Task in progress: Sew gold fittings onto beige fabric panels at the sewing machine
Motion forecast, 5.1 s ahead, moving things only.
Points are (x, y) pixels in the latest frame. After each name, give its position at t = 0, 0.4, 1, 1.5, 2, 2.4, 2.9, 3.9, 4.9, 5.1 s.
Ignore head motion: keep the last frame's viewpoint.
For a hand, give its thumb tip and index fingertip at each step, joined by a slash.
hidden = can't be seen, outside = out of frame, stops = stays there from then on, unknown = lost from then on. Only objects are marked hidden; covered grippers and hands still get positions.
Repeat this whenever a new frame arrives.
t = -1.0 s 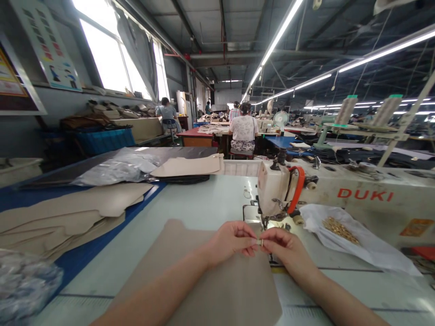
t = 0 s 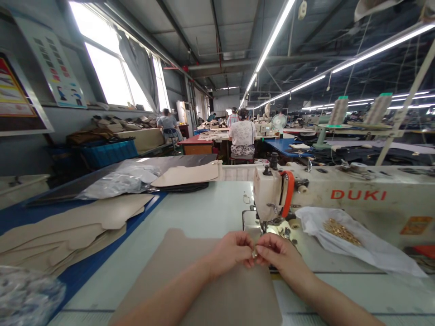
beige fabric panel: (203, 283) (203, 283) (203, 283) (203, 283) (203, 283) (203, 283) (200, 286) (195, 301) (195, 297) (196, 293)
small beige fabric strip: (252, 251) (252, 253) (254, 246) (256, 245) (258, 245) (258, 245) (260, 246) (262, 247) (263, 255) (261, 254)
small gold ring fitting: (254, 254) (254, 255) (258, 248) (258, 248) (261, 245) (262, 246) (265, 247) (265, 248) hidden hidden
left hand: (255, 258)/(253, 253) (251, 258)/(251, 255) (255, 251)/(252, 247) (258, 248)/(253, 244) (258, 248)/(258, 247) (258, 247)/(259, 251) (249, 243)/(253, 237) (260, 250)/(261, 259) stops
right hand: (255, 247)/(258, 251) (253, 261)/(258, 255) (263, 250)/(263, 257) (261, 249)/(262, 253) (261, 249)/(262, 252) (262, 250)/(261, 250) (269, 255)/(266, 254) (266, 252)/(267, 253) (267, 275)/(267, 274) (266, 279)/(266, 282)

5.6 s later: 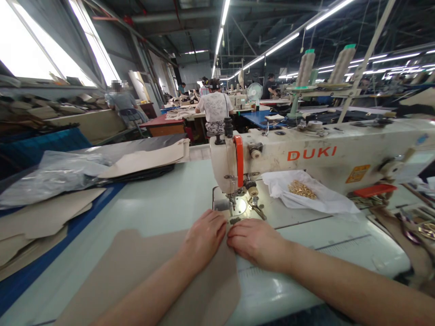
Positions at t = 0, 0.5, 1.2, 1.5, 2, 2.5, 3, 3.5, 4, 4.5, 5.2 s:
beige fabric panel: (159, 276) (160, 275) (157, 281) (155, 287) (159, 276) (176, 251) (174, 252) (172, 256) (172, 256) (173, 246) (172, 250)
small beige fabric strip: (227, 226) (227, 226) (228, 224) (227, 223) (230, 216) (233, 206) (233, 206) (233, 208) stops
left hand: (226, 222)/(226, 231) (228, 223)/(227, 231) (228, 223)/(228, 230) (225, 226)/(230, 229) (228, 223)/(234, 224) (232, 210)/(237, 211) (232, 209)/(237, 210) (230, 211)/(236, 210) (229, 216)/(234, 215) (229, 212)/(234, 213) (229, 211)/(234, 211)
right hand: (231, 248)/(230, 250) (231, 247)/(230, 251) (231, 244)/(228, 244) (231, 241)/(230, 240) (236, 235)/(236, 234) (239, 221)/(237, 221) (237, 220)/(238, 220) (237, 220)/(237, 220) (238, 225)/(238, 225) (236, 223)/(236, 222) (236, 222)/(235, 222)

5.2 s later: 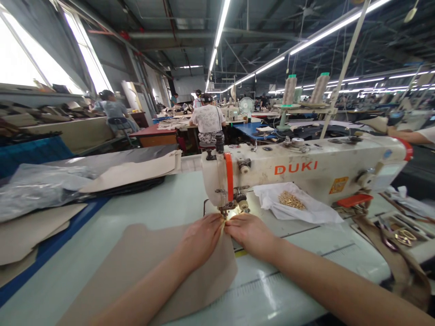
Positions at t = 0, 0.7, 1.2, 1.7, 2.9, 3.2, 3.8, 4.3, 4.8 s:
beige fabric panel: (160, 271) outside (115, 227) (125, 172) (120, 177) stops
beige fabric panel: (33, 230) (33, 230) (33, 230) (33, 230) outside hidden hidden outside (140, 311)
small beige fabric strip: (224, 223) (205, 249) hidden hidden hidden hidden hidden hidden hidden
left hand: (221, 225)/(226, 224) (202, 287)/(205, 246) unknown
right hand: (228, 236)/(227, 236) (227, 249)/(228, 250) (229, 249)/(230, 253) (231, 241)/(229, 247) (230, 240)/(232, 247) (231, 241)/(232, 247) outside (187, 263)/(184, 255) (187, 289)/(186, 256)

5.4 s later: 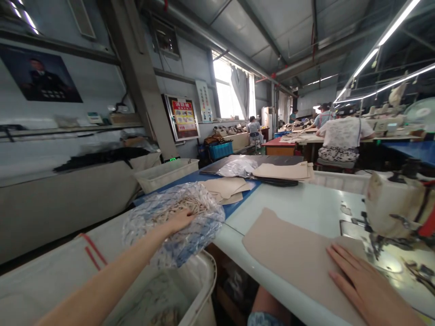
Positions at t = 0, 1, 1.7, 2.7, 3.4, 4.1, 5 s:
small beige fabric strip: hidden (191, 202) (339, 248) (342, 238) (344, 233) (347, 235) (353, 243)
small gold ring fitting: hidden hidden hidden hidden hidden outside (362, 244)
left hand: (194, 211)/(194, 212) (191, 204)/(193, 205) (337, 253)/(338, 249) (347, 241)/(346, 244) (352, 238)/(346, 241) (352, 238)/(349, 242) (349, 243)/(350, 249)
right hand: (331, 275)/(326, 250) (330, 274)/(325, 250) (349, 251)/(338, 247) (388, 263)/(372, 256) outside outside (363, 246)/(361, 246)

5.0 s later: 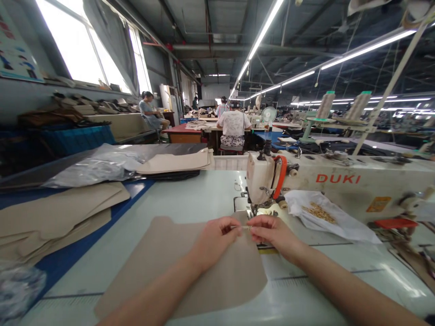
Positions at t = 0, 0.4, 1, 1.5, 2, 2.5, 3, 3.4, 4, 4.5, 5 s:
small gold ring fitting: (248, 225) (245, 227) (249, 231) (248, 234) (245, 231) (247, 225) (247, 224) (242, 235) (244, 233) (245, 231) (246, 228)
left hand: (240, 229)/(242, 233) (242, 231)/(242, 236) (248, 234)/(244, 237) (249, 237)/(244, 240) (248, 233)/(239, 232) (241, 217)/(241, 226) (244, 226)/(243, 222) (245, 238)/(243, 236) (242, 235)/(240, 235) (244, 231)/(239, 230) (241, 232)/(238, 230)
right hand: (249, 229)/(248, 226) (247, 232)/(245, 227) (249, 229)/(248, 230) (250, 231)/(248, 233) (247, 232)/(248, 231) (247, 226)/(248, 227) (249, 223)/(248, 222) (244, 233)/(245, 232) (248, 233)/(248, 239) (247, 230)/(249, 236) (248, 229)/(246, 229)

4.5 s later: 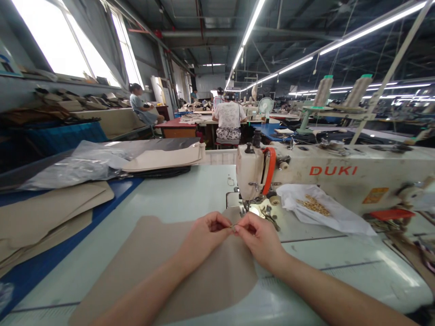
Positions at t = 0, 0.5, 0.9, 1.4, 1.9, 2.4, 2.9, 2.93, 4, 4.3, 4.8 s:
beige fabric panel: (175, 269) (175, 269) (175, 269) (175, 269) (175, 269) (165, 294) (170, 288) (170, 287) (176, 277) (178, 273) (180, 271)
small beige fabric strip: (232, 228) (232, 228) (233, 227) (233, 227) (242, 227) (235, 228) (241, 226) stops
small gold ring fitting: (235, 230) (236, 227) (237, 227) (236, 228) (246, 227) (240, 228) hidden hidden hidden hidden hidden
left hand: (234, 230)/(229, 229) (230, 231)/(227, 229) (231, 230)/(230, 225) (230, 229)/(231, 235) (229, 231)/(229, 215) (227, 250)/(230, 227) (236, 228)/(238, 239) (236, 228)/(238, 238) (237, 230)/(238, 237) stops
right hand: (237, 228)/(239, 234) (237, 228)/(236, 227) (238, 229)/(237, 233) (239, 231)/(237, 234) (248, 230)/(247, 232) (238, 231)/(242, 233) (241, 228)/(243, 232) (241, 228)/(242, 232) (244, 247)/(242, 250) stops

